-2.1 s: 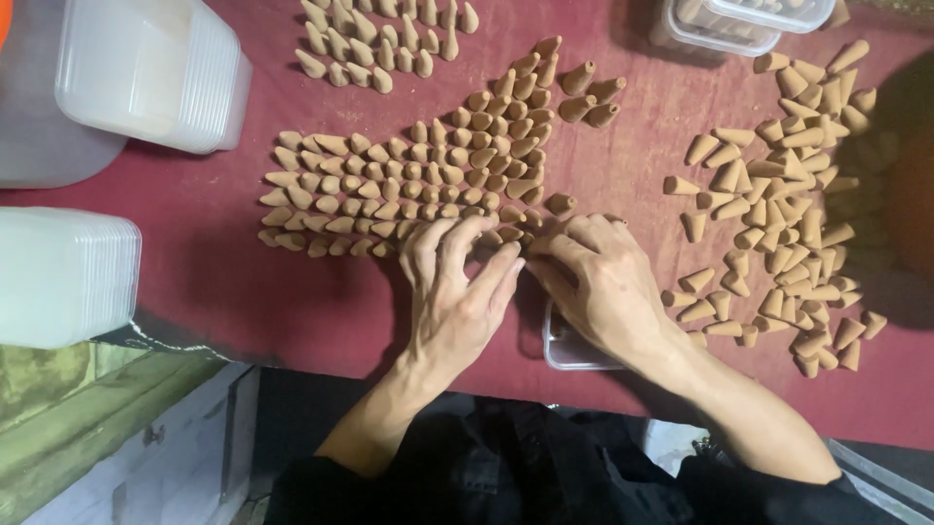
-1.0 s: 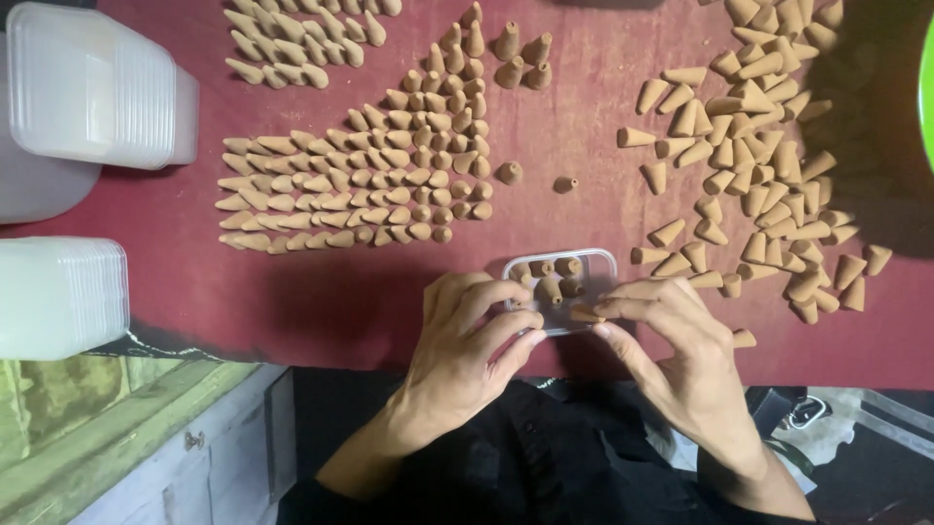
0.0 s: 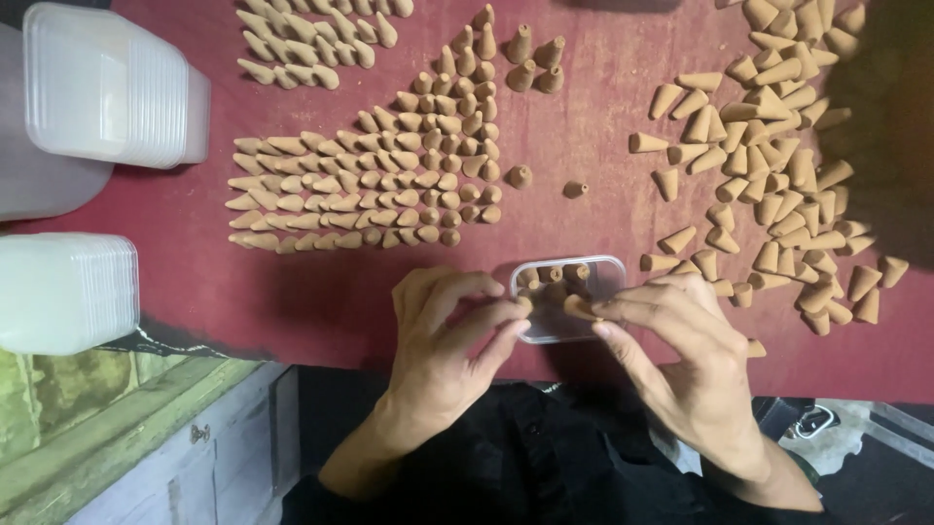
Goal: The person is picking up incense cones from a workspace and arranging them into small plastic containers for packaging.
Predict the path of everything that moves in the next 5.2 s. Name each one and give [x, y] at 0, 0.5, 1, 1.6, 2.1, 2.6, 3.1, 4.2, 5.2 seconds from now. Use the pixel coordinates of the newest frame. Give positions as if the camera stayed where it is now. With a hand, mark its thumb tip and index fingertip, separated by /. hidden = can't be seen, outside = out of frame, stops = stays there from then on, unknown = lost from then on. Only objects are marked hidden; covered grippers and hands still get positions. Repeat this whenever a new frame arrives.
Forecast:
brown incense cone: [522, 305] [474, 239] hidden hidden hidden hidden hidden [471, 234] [471, 234]
brown incense cone: [579, 308] [497, 239] [491, 237] hidden hidden hidden hidden [489, 235] [489, 235]
pale tan incense cone: [304, 76] [304, 76] [304, 76] [304, 76] [308, 85] [314, 96] [321, 110] [538, 299] [532, 299]
pale tan incense cone: [325, 77] [325, 77] [325, 77] [325, 77] [342, 87] [363, 99] [391, 115] [578, 324] [561, 318]
left hand: [527, 318]/[519, 314] [477, 244]/[470, 241] [469, 241]/[462, 237] [313, 139]/[298, 127] [270, 89]/[261, 62] [272, 87]/[278, 77] [277, 116]/[276, 110] [535, 329]/[535, 320] [538, 317]/[542, 292]
right hand: [595, 333]/[600, 310] [510, 250]/[509, 241] [496, 254]/[497, 241] [400, 156]/[402, 143] [336, 89]/[322, 74] [343, 89]/[336, 74] [416, 128]/[412, 107] [586, 344]/[595, 336] [560, 321]/[576, 321]

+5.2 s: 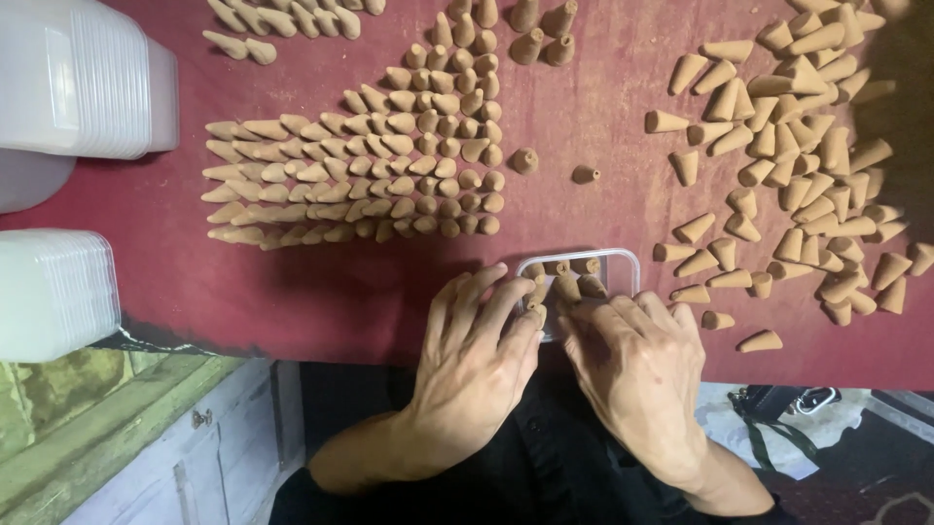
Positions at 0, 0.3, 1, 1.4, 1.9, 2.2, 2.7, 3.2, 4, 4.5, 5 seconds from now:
pale tan incense cone: [534, 296] hidden hidden hidden [472, 300] [332, 181] hidden hidden [261, 45] [270, 48] [279, 51]
pale tan incense cone: [565, 315] [559, 313] [564, 318] [567, 321] [579, 287] [466, 173] [309, 62] [307, 57] [304, 50] stops
left hand: [541, 317]/[545, 290] [535, 320]/[536, 308] [529, 309]/[539, 292] [531, 315]/[533, 313] [467, 313]/[445, 316] [297, 201]/[300, 204] [244, 53]/[246, 65] [252, 65]/[253, 54] [245, 44]/[234, 33] [272, 53]/[260, 47] [341, 76]/[334, 74]
right hand: [564, 317]/[581, 317] [559, 327]/[601, 358] [559, 316]/[580, 330] [567, 341]/[584, 328] [597, 306]/[613, 311] [490, 189]/[515, 179] [334, 71]/[325, 53] [323, 69]/[312, 50] [420, 69]/[419, 51] [487, 77]/[492, 54] [692, 116]/[710, 92]

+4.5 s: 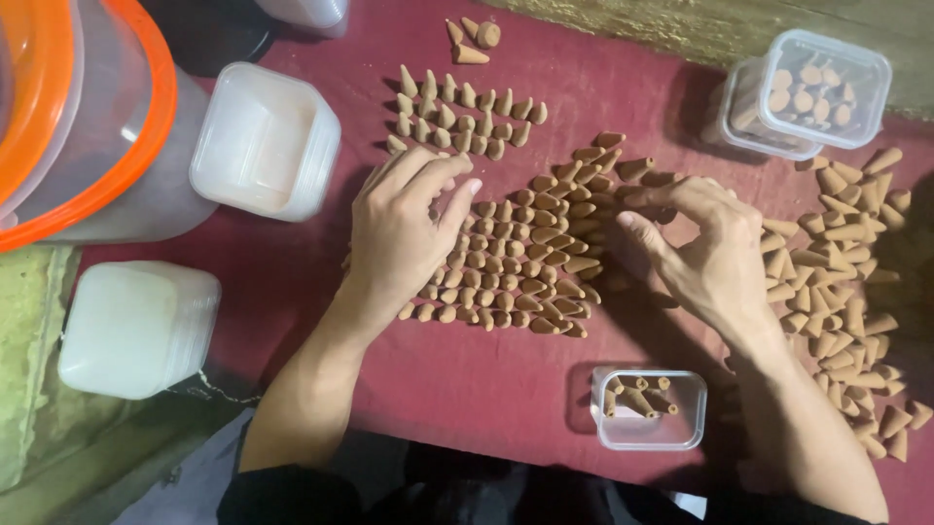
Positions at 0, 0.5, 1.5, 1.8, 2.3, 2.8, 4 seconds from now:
dark brown hollow-tip incense cone: [631, 284] [631, 284] hidden hidden hidden hidden [659, 302]
left hand: [476, 177]/[471, 172] [550, 213]/[550, 212] [737, 326]/[741, 309] [710, 296]/[714, 289] [637, 307]/[656, 274] [631, 300]/[647, 273] [655, 317]/[644, 298]
right hand: [621, 220]/[629, 205] [781, 282]/[793, 266] [728, 317]/[748, 303] [728, 316]/[747, 300] [733, 318]/[750, 301] [730, 373]/[741, 357] [743, 420]/[763, 386]

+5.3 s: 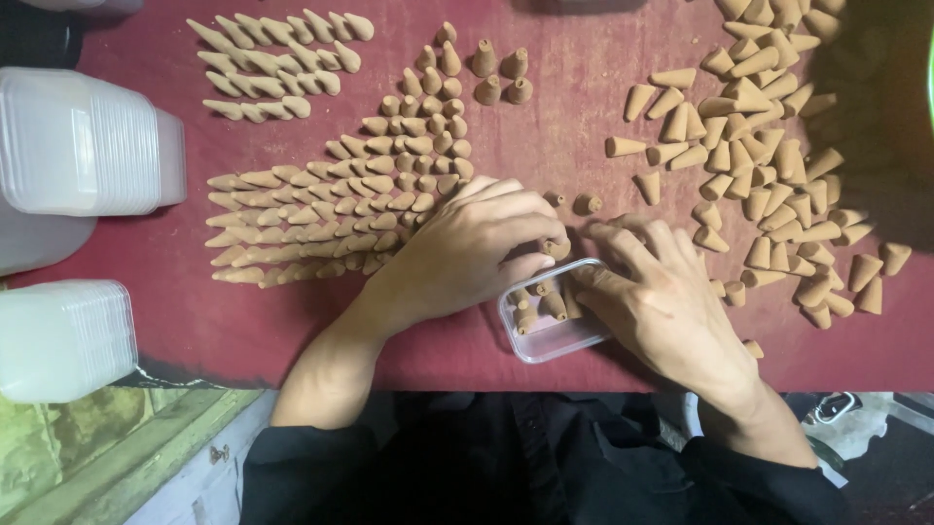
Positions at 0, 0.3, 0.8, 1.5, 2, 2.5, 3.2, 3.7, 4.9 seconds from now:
small clear plastic container: [556, 311] [558, 312] [562, 316] [566, 317] [566, 317] [566, 317] [566, 317] [566, 317] [576, 316]
dark brown hollow-tip incense cone: [555, 246] [553, 244] [547, 241] [552, 249] [569, 298] [581, 311] [581, 309] stops
left hand: [546, 254]/[555, 249] [548, 254]/[551, 253] [547, 256]/[545, 256] [547, 261]/[553, 262] [572, 316]/[569, 302] [587, 327]/[577, 311] [580, 324]/[576, 309] [566, 315]/[570, 295] [603, 270]/[615, 257]
right hand: [579, 295]/[575, 262] [583, 321]/[570, 278] [563, 327]/[574, 301] [571, 306]/[572, 281] [573, 333]/[597, 294] [583, 325]/[601, 304] [587, 320]/[605, 307] [588, 320]/[605, 313] [677, 259]/[656, 247]

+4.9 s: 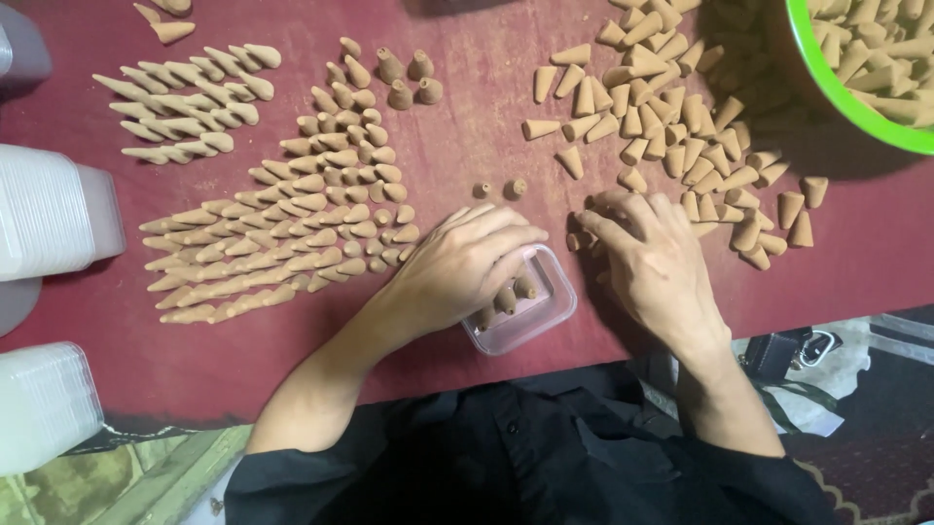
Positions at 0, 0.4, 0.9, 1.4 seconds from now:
tan incense cone: [584, 239] [578, 228] [514, 299] [486, 319]
left hand: [531, 253]/[542, 239] [522, 254]/[533, 243] [518, 259]/[533, 245] [510, 261]/[514, 263]
right hand: [608, 231]/[587, 223] [582, 242]/[576, 216] [517, 314]/[513, 286] [490, 333]/[493, 310]

